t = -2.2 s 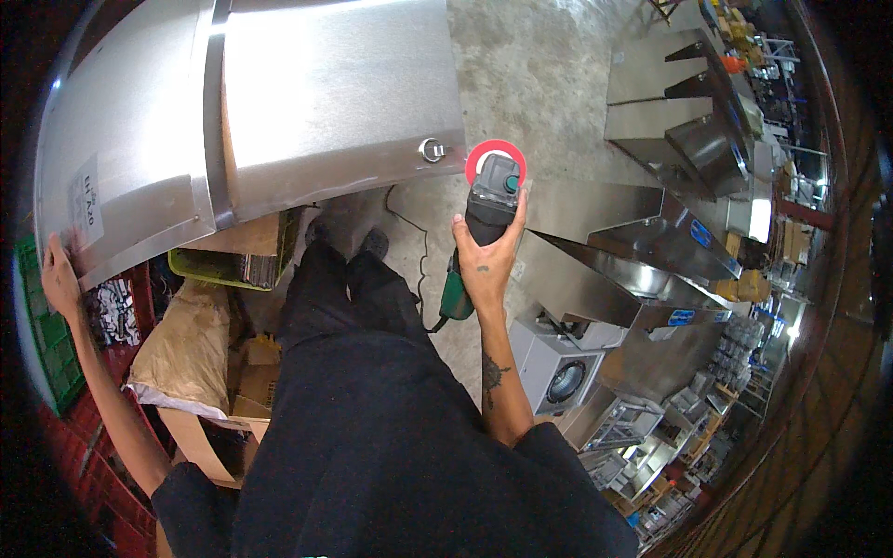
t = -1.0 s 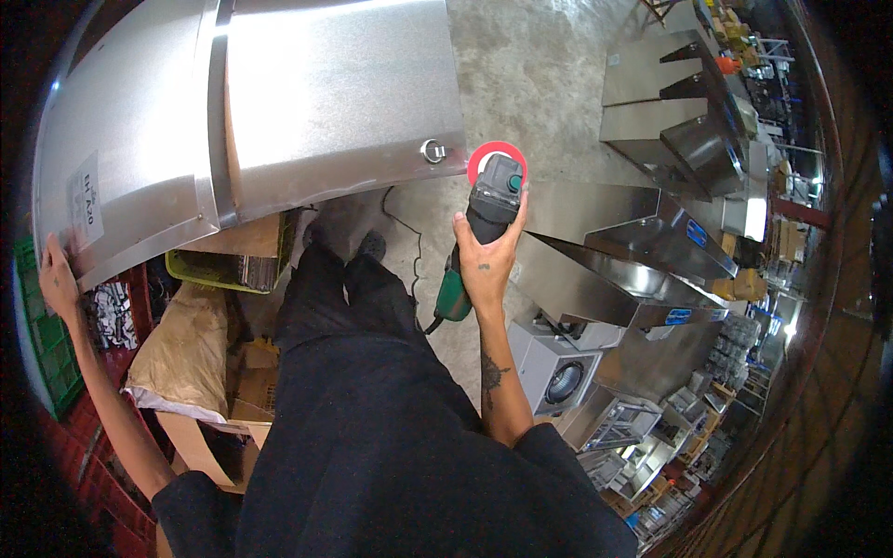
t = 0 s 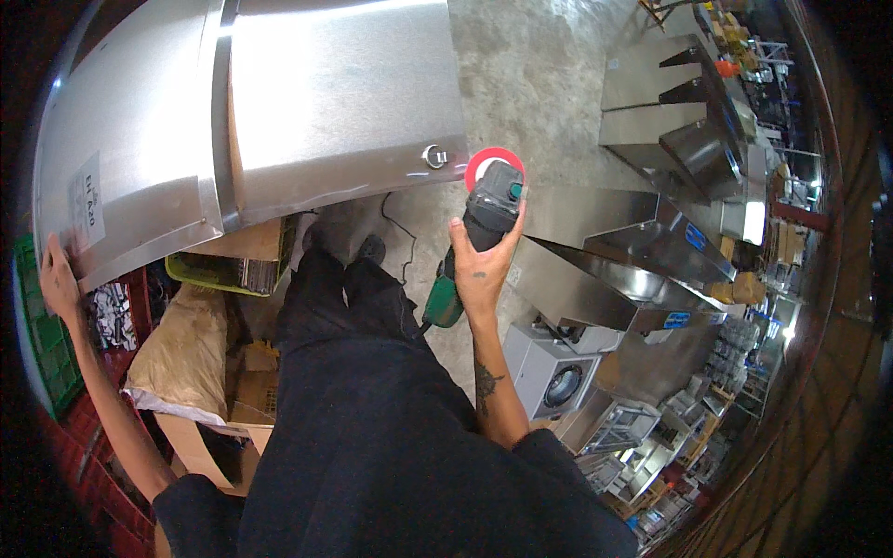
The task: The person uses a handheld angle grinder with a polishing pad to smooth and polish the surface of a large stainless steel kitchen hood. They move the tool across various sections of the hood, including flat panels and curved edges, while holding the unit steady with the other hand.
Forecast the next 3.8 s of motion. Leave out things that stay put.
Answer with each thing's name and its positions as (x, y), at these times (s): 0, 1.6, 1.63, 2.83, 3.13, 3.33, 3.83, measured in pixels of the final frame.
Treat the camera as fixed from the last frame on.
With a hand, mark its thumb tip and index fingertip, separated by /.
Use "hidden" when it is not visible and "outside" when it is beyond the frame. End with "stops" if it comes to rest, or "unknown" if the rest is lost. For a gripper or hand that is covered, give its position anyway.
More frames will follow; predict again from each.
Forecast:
green and black angle grinder with red pad: (480, 232) (470, 238) (470, 236) (457, 238) (453, 237) (450, 238) (442, 241)
right hand: (455, 221)/(524, 198) (445, 231)/(514, 205) (444, 231)/(513, 204) (429, 234)/(500, 201) (424, 236)/(496, 200) (420, 239)/(491, 204) (409, 242)/(483, 203)

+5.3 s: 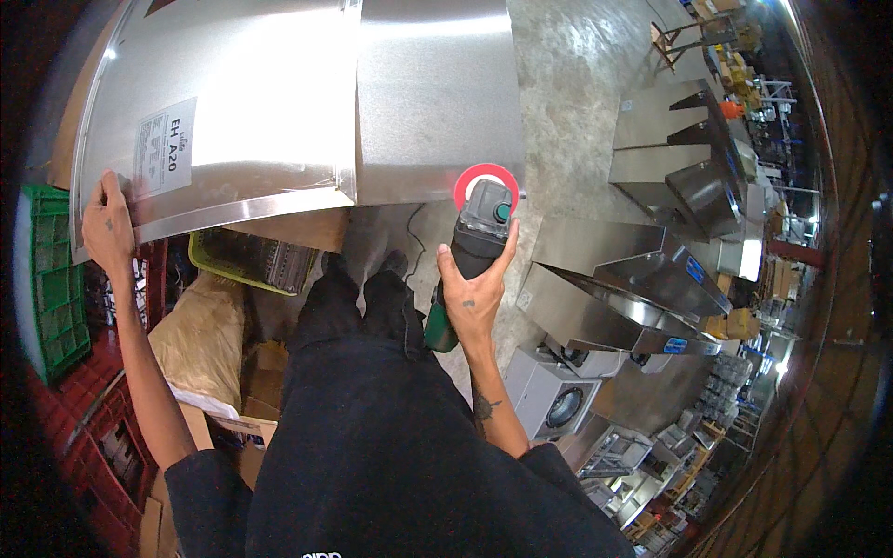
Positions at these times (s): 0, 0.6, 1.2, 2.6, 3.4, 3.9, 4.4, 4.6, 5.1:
green and black angle grinder with red pad: (473, 251) (464, 254) (449, 257) (407, 268) (397, 272) (558, 279) (618, 215) (623, 199) (626, 187)
large stainless steel kitchen hood: (315, 103) (319, 103) (317, 103) (312, 103) (317, 94) (312, 74) (363, 70) stops
left hand: (108, 171)/(107, 184) (110, 168)/(112, 184) (112, 166)/(116, 181) (118, 164)/(124, 179) (114, 165)/(116, 177) (114, 172)/(126, 189) (358, 211)/(361, 229) (358, 196)/(373, 227) (357, 214)/(359, 234)
right hand: (444, 249)/(514, 223) (432, 251)/(506, 222) (420, 255)/(500, 220) (373, 269)/(462, 220) (362, 274)/(450, 231) (538, 266)/(595, 255) (605, 207)/(644, 195) (611, 193)/(644, 178) (615, 186)/(642, 167)

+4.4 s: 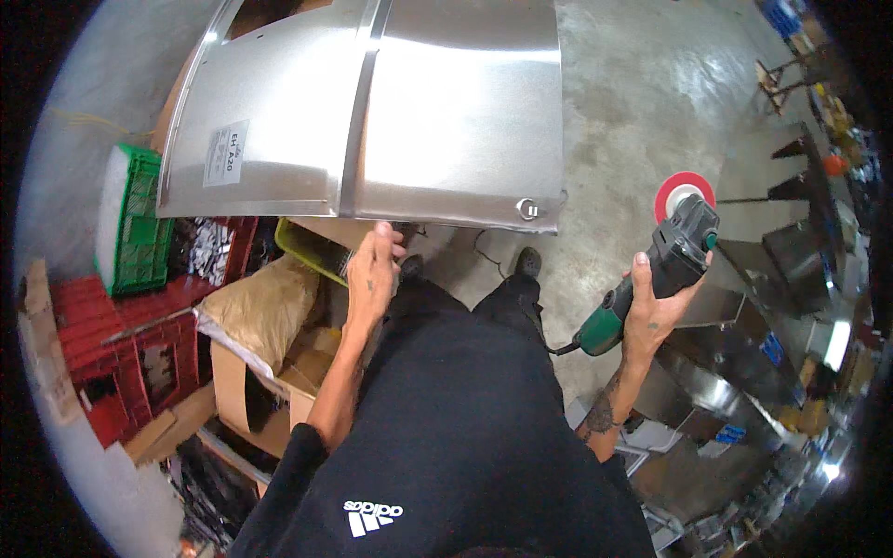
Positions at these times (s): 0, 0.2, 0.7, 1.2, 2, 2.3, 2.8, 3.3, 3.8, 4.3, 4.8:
green and black angle grinder with red pad: (660, 269) (676, 251) (689, 238) (690, 233) (687, 219) (652, 182) (484, 233) (428, 273) (420, 272) stops
left hand: (380, 225)/(394, 243) (387, 212)/(410, 243) (388, 229)/(403, 248) (475, 228)/(455, 247) (377, 234)/(392, 252) (631, 286)/(591, 224) (523, 333)/(488, 282) (464, 365)/(456, 324) (459, 363)/(453, 325) stops
right hand: (640, 257)/(699, 249) (659, 242)/(707, 228) (673, 235)/(713, 216) (674, 233)/(710, 211) (670, 228)/(709, 183) (635, 198)/(645, 158) (467, 250)/(490, 186) (396, 278)/(452, 207) (390, 274)/(444, 203) (387, 276)/(439, 203) (386, 277)/(437, 202)

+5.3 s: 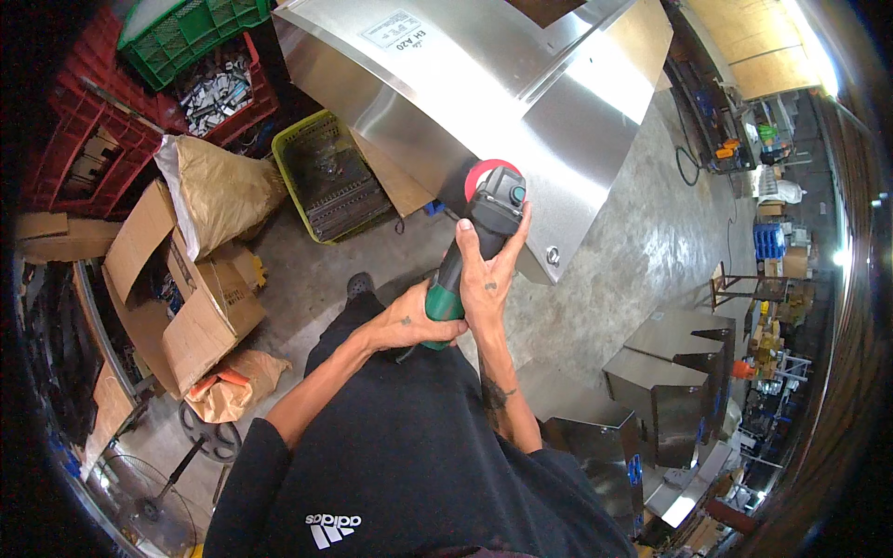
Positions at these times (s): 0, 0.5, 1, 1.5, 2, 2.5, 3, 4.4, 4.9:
green and black angle grinder with red pad: (479, 239) (483, 238) (477, 241) (474, 239) (479, 238) (507, 235) (542, 263) (470, 240) (462, 236)
left hand: (466, 330)/(462, 300) (468, 332)/(466, 301) (464, 329)/(462, 300) (463, 326)/(460, 298) (464, 327)/(460, 299) (474, 324)/(470, 275) (490, 308)/(483, 258) (450, 335)/(433, 287) (446, 330)/(432, 288)
right hand: (465, 225)/(525, 205) (470, 224)/(531, 205) (465, 226)/(522, 209) (462, 225)/(517, 206) (464, 224)/(522, 205) (495, 226)/(547, 208) (548, 242)/(556, 241) (470, 228)/(509, 211) (463, 222)/(505, 205)

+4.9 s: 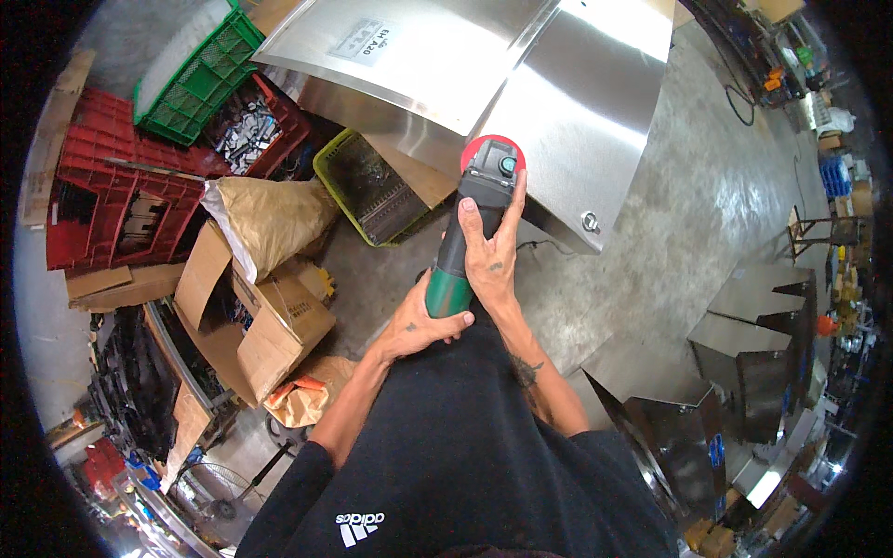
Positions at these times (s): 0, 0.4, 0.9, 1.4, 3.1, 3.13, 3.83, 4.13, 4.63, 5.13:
green and black angle grinder with red pad: (476, 218) (476, 218) (479, 215) (485, 211) (482, 219) (483, 219) (582, 226) (594, 225) (597, 219) (601, 218)
left hand: (472, 318)/(460, 276) (473, 316)/(460, 275) (477, 316)/(463, 278) (477, 317)/(460, 266) (477, 324)/(459, 282) (476, 326)/(458, 284) (500, 250)/(486, 216) (442, 154)/(407, 108) (388, 127)/(354, 118) (422, 128)/(380, 112)
right hand: (466, 204)/(519, 177) (466, 203)/(518, 175) (467, 203)/(521, 173) (476, 201)/(529, 170) (472, 206)/(523, 175) (472, 208)/(523, 176) (590, 203)/(596, 201) (601, 199)/(610, 198) (601, 195)/(605, 189) (599, 197)/(606, 190)

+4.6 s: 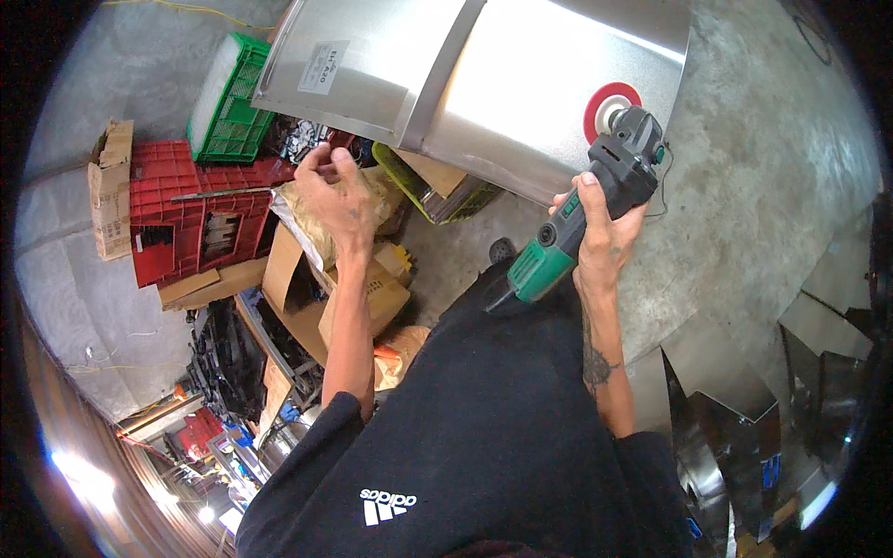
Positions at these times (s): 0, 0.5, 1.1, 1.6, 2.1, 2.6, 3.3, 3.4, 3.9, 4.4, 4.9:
green and black angle grinder with red pad: (593, 205) (599, 204) (494, 215) (479, 223) (475, 220) (476, 219) (470, 220) (471, 220) (476, 218) (474, 219) (529, 163)
left hand: (344, 150)/(320, 147) (374, 142)/(335, 137) (528, 277)/(519, 213) (503, 261)/(534, 237) (491, 256)/(524, 228) (496, 261)/(524, 225) (494, 278)/(510, 221) (495, 276)/(512, 223) (490, 260)/(519, 224) (495, 260)/(521, 227) (524, 264)/(538, 197)
right hand: (587, 176)/(610, 163) (586, 178)/(612, 164) (473, 248)/(514, 187) (450, 254)/(494, 197) (449, 249)/(492, 196) (451, 250)/(492, 195) (442, 252)/(487, 195) (444, 252)/(487, 193) unknown

